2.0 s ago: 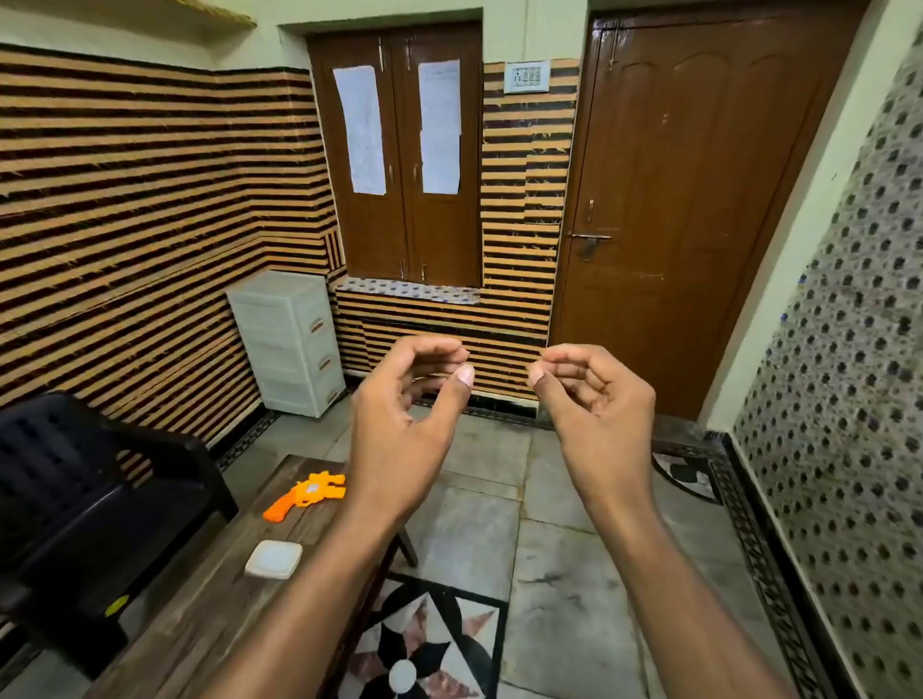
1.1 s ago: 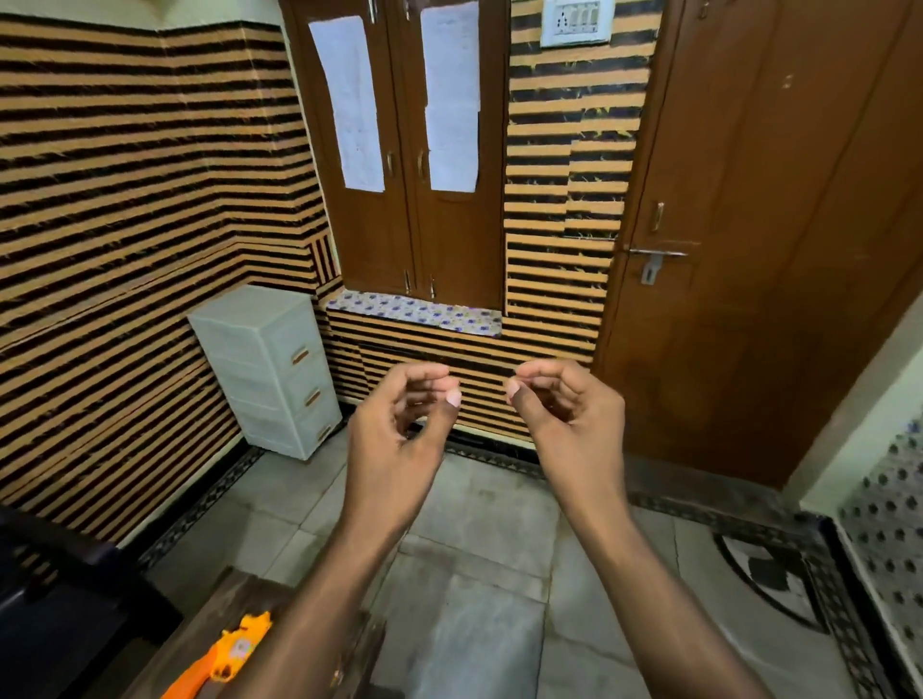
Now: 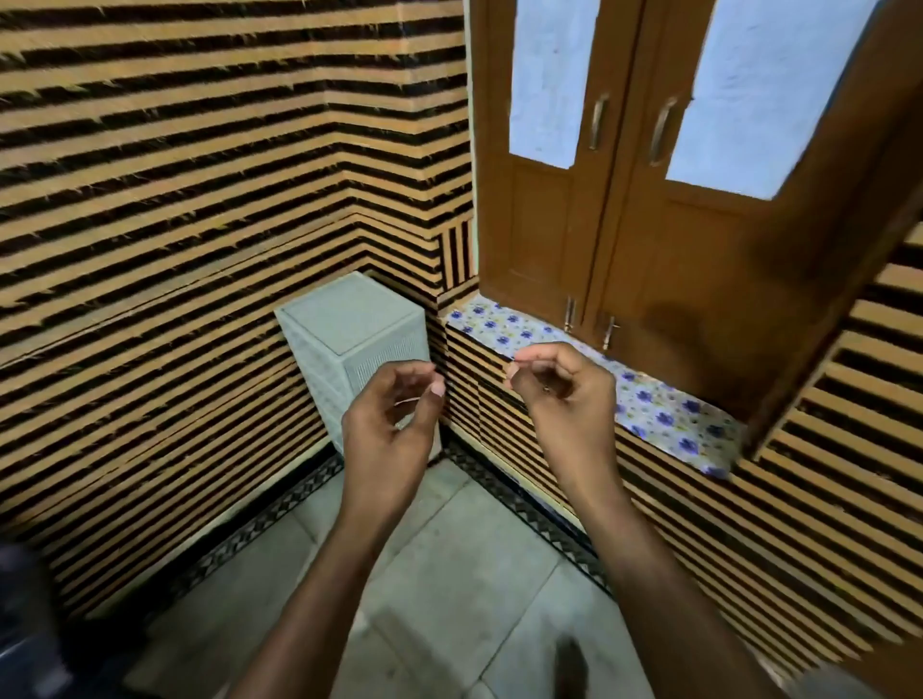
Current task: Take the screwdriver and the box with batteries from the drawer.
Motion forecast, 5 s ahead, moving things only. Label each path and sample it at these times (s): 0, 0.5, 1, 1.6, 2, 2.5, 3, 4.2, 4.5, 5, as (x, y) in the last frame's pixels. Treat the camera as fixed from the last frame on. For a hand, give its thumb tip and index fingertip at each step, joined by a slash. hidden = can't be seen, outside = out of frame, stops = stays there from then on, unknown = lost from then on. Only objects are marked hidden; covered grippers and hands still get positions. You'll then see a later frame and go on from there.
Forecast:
white ribbed drawer front with orange handle: (389, 352) (389, 352) (389, 352) (397, 370) (401, 369) (410, 366) (400, 344) (390, 344) stops
left hand: (437, 380)/(437, 372) (403, 304)/(404, 299) (366, 342)/(359, 329) (366, 338)/(361, 331) (367, 338)/(361, 331) (368, 340)/(362, 333) (365, 340)/(359, 333) (383, 389)/(376, 390) (384, 427)/(382, 441) (395, 402)/(398, 402)
right hand: (513, 371)/(512, 360) (445, 306)/(443, 300) (404, 362)/(403, 359) (404, 387)/(396, 380) (428, 396)/(420, 387) (444, 390)/(432, 379) (416, 352)/(409, 350) (409, 364)/(418, 367) (414, 377)/(417, 381) (428, 374)/(430, 380)

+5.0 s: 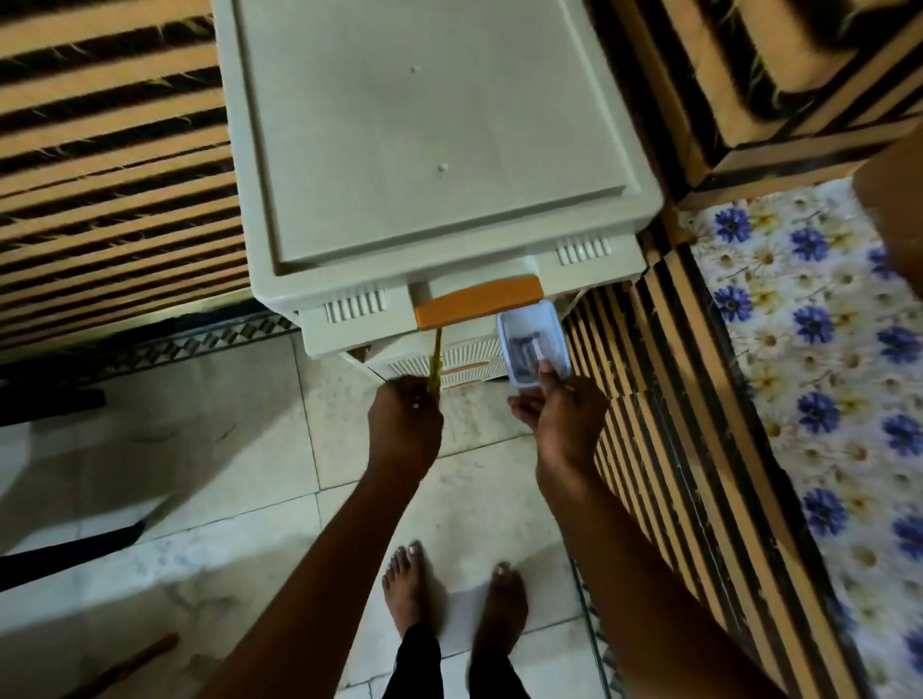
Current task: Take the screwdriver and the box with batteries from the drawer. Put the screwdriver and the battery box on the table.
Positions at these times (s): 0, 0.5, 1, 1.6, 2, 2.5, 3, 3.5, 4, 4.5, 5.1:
yellow screwdriver: (434, 372) (454, 398) (362, 129) (362, 147) (377, 154) (377, 154) (377, 154) (377, 154) (377, 154) (377, 154) (405, 121)
blue-lidded battery box: (532, 343) (592, 359) (511, 133) (506, 119) (506, 119) (506, 119) (506, 119) (506, 119) (506, 119) (506, 119) (499, 117)
white ribbed drawer front with orange handle: (473, 291) (473, 291) (473, 291) (473, 291) (471, 287) (498, 394) (476, 319) (480, 308) (479, 306) (459, 316) (459, 316)
left hand: (431, 389)/(439, 387) (457, 470)/(475, 470) (373, 199)/(364, 211) (378, 186)/(359, 211) (369, 288)/(346, 218) (370, 299)/(345, 212) (350, 337)/(332, 241) (350, 309)/(324, 243) (351, 301)/(326, 246) (353, 243)/(331, 235) (417, 144)/(381, 149)
right hand: (541, 366)/(538, 372) (621, 400)/(599, 415) (526, 142)/(508, 177) (532, 178)/(523, 214) (476, 345)/(464, 313) (523, 520)/(519, 491) (475, 400)/(472, 375) (480, 338)/(559, 303) (471, 332)/(520, 318) (525, 237)/(552, 223) (506, 118)/(547, 140)

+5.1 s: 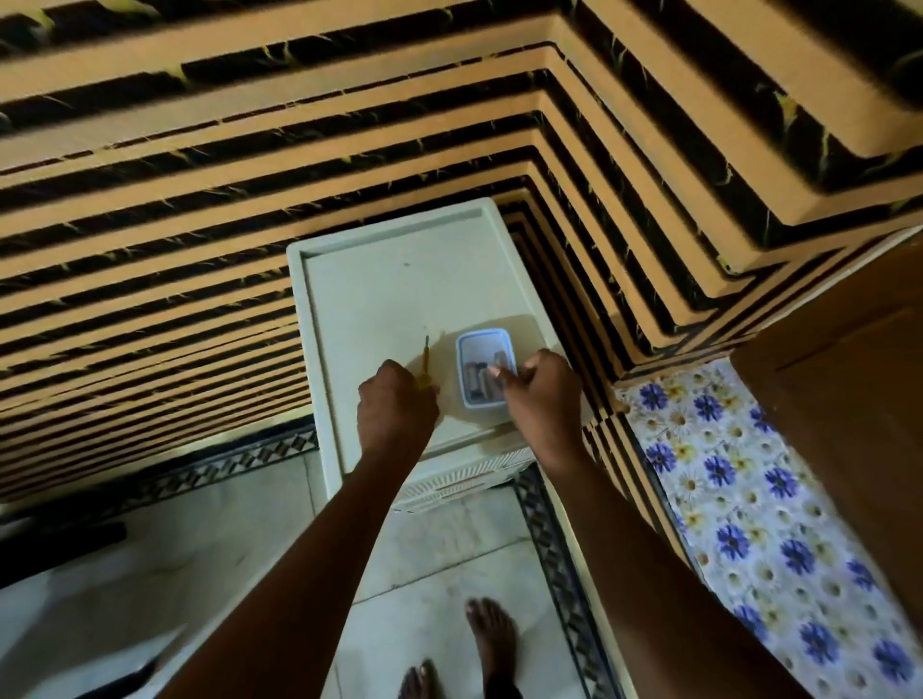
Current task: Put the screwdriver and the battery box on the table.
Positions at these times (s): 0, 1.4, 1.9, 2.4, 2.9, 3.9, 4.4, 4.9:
yellow screwdriver: (425, 370) hidden hidden hidden hidden hidden outside outside
blue-lidded battery box: (486, 368) hidden hidden hidden hidden hidden hidden outside

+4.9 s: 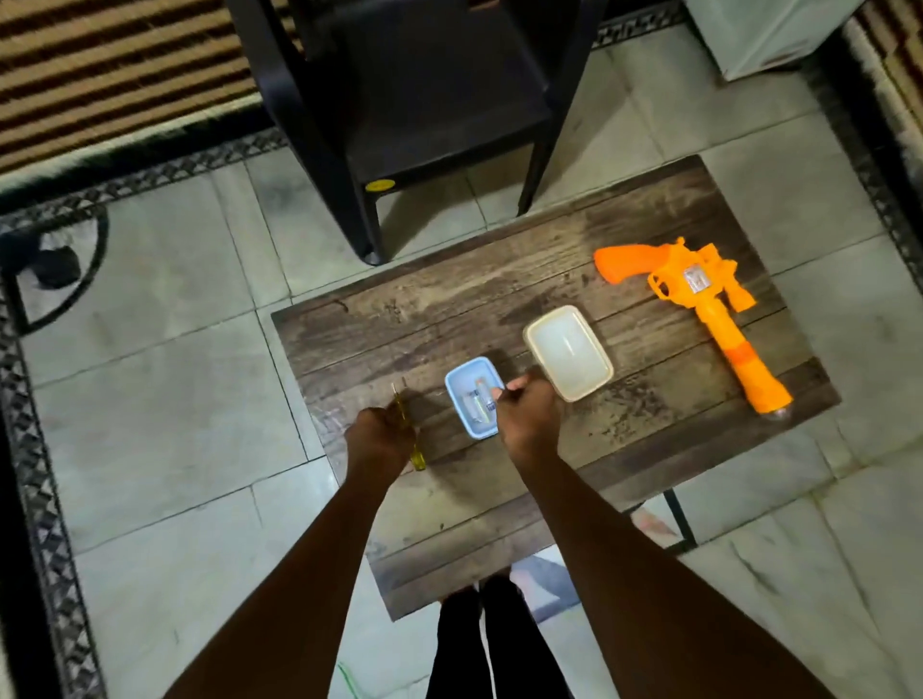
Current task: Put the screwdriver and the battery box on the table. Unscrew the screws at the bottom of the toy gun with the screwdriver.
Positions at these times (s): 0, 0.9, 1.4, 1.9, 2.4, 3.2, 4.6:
left hand: (421, 432)/(403, 438) (402, 423)/(393, 428) (160, 434)/(164, 425) unknown
right hand: (498, 396)/(502, 394) (509, 411)/(515, 392) (292, 417)/(265, 381) unknown

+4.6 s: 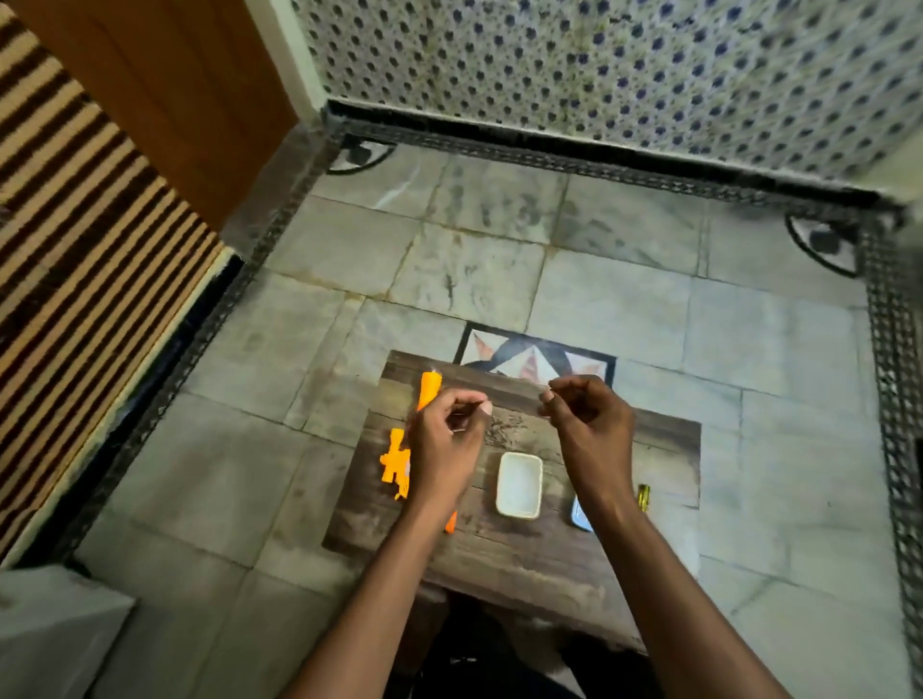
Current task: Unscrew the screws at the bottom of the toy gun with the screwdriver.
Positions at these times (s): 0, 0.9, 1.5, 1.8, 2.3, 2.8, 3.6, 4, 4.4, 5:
yellow screwdriver: (642, 502) (642, 502) (642, 502) (642, 502) (639, 511) (638, 505) (474, 476) (461, 471) (465, 466) (451, 463)
left hand: (484, 408)/(488, 404) (533, 409)/(533, 404) (535, 413)/(536, 409) (520, 463)/(520, 462) (504, 537)/(498, 508) (505, 531)/(502, 506) (428, 493)/(404, 478) (422, 490)/(386, 476) (420, 485)/(394, 474) (421, 483)/(423, 472)
right hand: (548, 395)/(548, 392) (575, 415)/(576, 411) (573, 427)/(573, 426) (586, 481)/(587, 479) (623, 534)/(628, 525) (635, 529)/(636, 529) (463, 500)/(466, 493) (450, 493)/(453, 485) (450, 485)/(455, 480) (436, 485)/(445, 472)

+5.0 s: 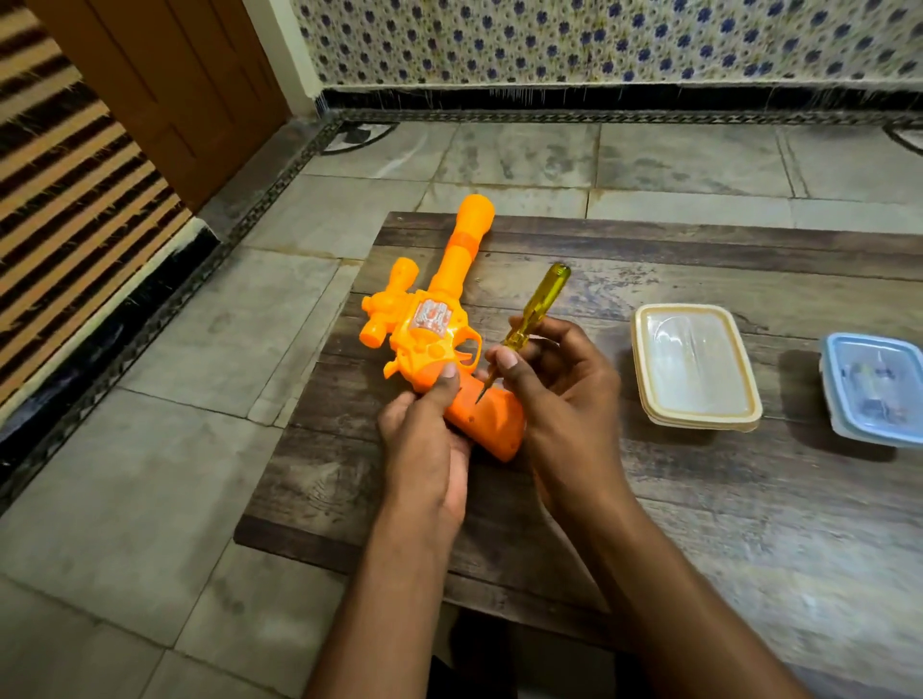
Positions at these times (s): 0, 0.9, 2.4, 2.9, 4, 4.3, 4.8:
yellow screwdriver: (522, 329) (513, 346) (537, 381) (526, 381) (526, 378) (528, 379) (520, 381)
orange toy gun: (434, 313) (430, 312) (451, 320) stops
left hand: (459, 374)/(461, 361) (470, 373)/(463, 359) (494, 380)/(490, 360) (498, 373)/(489, 357) (497, 375)/(487, 354) (495, 377)/(486, 357) (492, 376)/(474, 360)
right hand: (498, 354)/(516, 328) (502, 374)/(514, 338) (541, 360)/(545, 318) (535, 352)/(525, 315) (545, 344)/(528, 308) (537, 343)/(533, 309) (531, 353)/(521, 313)

